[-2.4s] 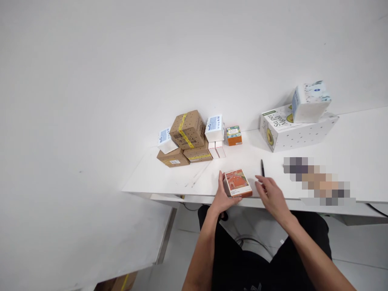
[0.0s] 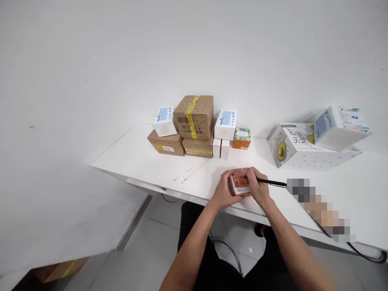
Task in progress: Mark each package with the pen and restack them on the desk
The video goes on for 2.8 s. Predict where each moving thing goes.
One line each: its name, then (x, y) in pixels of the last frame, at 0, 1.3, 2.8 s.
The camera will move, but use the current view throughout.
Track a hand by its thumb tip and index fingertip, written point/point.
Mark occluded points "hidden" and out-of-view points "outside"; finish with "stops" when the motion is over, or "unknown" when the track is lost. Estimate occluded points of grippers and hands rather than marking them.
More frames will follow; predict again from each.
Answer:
smartphone with picture on its back: (319, 210) (319, 210) (311, 201)
right hand: (247, 169)/(244, 178) (243, 169)/(239, 176) (302, 202)/(311, 193)

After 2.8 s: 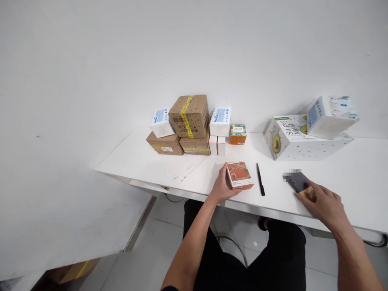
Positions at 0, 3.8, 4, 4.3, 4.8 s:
small red-orange and white box: (239, 175) hidden (229, 172) (239, 176) (240, 175)
smartphone with picture on its back: (306, 189) (247, 198) (253, 197) (302, 195) (306, 190)
right hand: (298, 192)/(307, 182) (253, 186)/(234, 179) (261, 185)/(240, 180) (306, 187)/(299, 180) (293, 188)/(304, 182)

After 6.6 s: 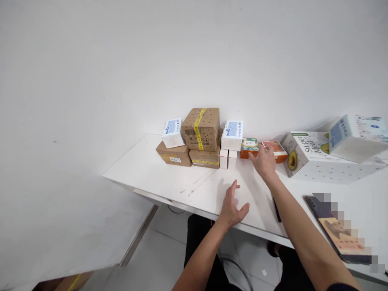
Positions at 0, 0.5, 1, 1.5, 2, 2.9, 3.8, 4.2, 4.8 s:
black pen: (276, 210) (276, 210) (276, 210) (276, 210) (276, 210) (276, 210) (276, 210) (276, 210) (280, 199)
small orange and teal patterned box: (249, 148) (251, 155) (251, 195) (248, 189) (247, 190) (249, 186) (247, 190) (247, 188) (248, 194)
left hand: (246, 206)/(236, 181) (240, 203)/(233, 181) (235, 194)/(238, 189) (241, 200)/(238, 186) (233, 196)/(235, 192) (235, 197)/(235, 191) (233, 192)/(232, 183) (229, 192)/(227, 184) (256, 215)/(236, 180)
right hand: (251, 153)/(258, 146) (245, 159)/(256, 152) (259, 202)/(267, 190) (257, 201)/(257, 188) (257, 205)/(257, 195) (261, 191)/(253, 186) (254, 197)/(256, 190) (246, 195)/(255, 186) (275, 198)/(280, 191)

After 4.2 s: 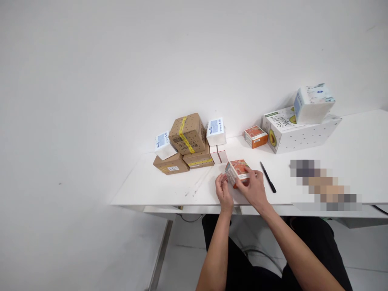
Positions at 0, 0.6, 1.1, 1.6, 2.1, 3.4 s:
black pen: (268, 177) (266, 172) (288, 175) (265, 172) (245, 169) (269, 170)
left hand: (224, 180)/(222, 174) (250, 191)/(228, 168) (249, 192)/(229, 163) (254, 195)/(233, 170) (252, 192)/(230, 170) (252, 193)/(230, 170)
right hand: (238, 178)/(244, 168) (263, 173)/(267, 166) (282, 178)/(280, 172) (252, 168)/(253, 171) (234, 165)/(238, 174) (256, 160)/(253, 164)

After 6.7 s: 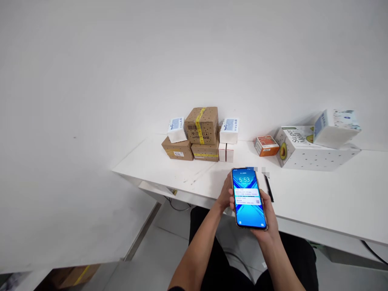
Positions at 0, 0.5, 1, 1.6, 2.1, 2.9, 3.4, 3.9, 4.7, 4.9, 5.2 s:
smartphone with picture on its back: (249, 198) (298, 200) (308, 201) (318, 203) stops
small orange and teal patterned box: hidden (246, 182) (246, 182) (244, 182) (269, 149) (271, 133) stops
white and blue tissue pack: (229, 130) (229, 130) (229, 130) (229, 130) (229, 130) (229, 128) (252, 147) (245, 177) (238, 175) stops
left hand: (240, 181)/(239, 178) (251, 199)/(234, 168) (250, 199)/(234, 168) (248, 195)/(231, 172) (237, 192)/(231, 169) (234, 191)/(232, 171) (232, 187)/(228, 170) (228, 179)/(227, 168) (222, 177)/(216, 168) (222, 178)/(219, 170) (224, 178)/(222, 170)
right hand: (254, 190)/(237, 182) (306, 192)/(293, 186) unknown

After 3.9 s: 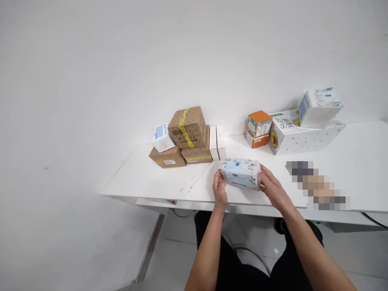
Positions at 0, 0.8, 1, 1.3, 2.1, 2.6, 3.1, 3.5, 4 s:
white and blue tissue pack: (241, 173) (234, 174) (236, 175) (237, 174) (239, 178) (236, 177) (240, 183) (242, 183) (245, 192)
left hand: (225, 179)/(221, 168) (218, 179)/(211, 170) (218, 180)/(214, 172) (220, 180)/(217, 171) (218, 181)/(215, 169) (220, 188)/(215, 177) (225, 195)/(224, 182) (226, 196)/(227, 185) (226, 206)/(227, 189)

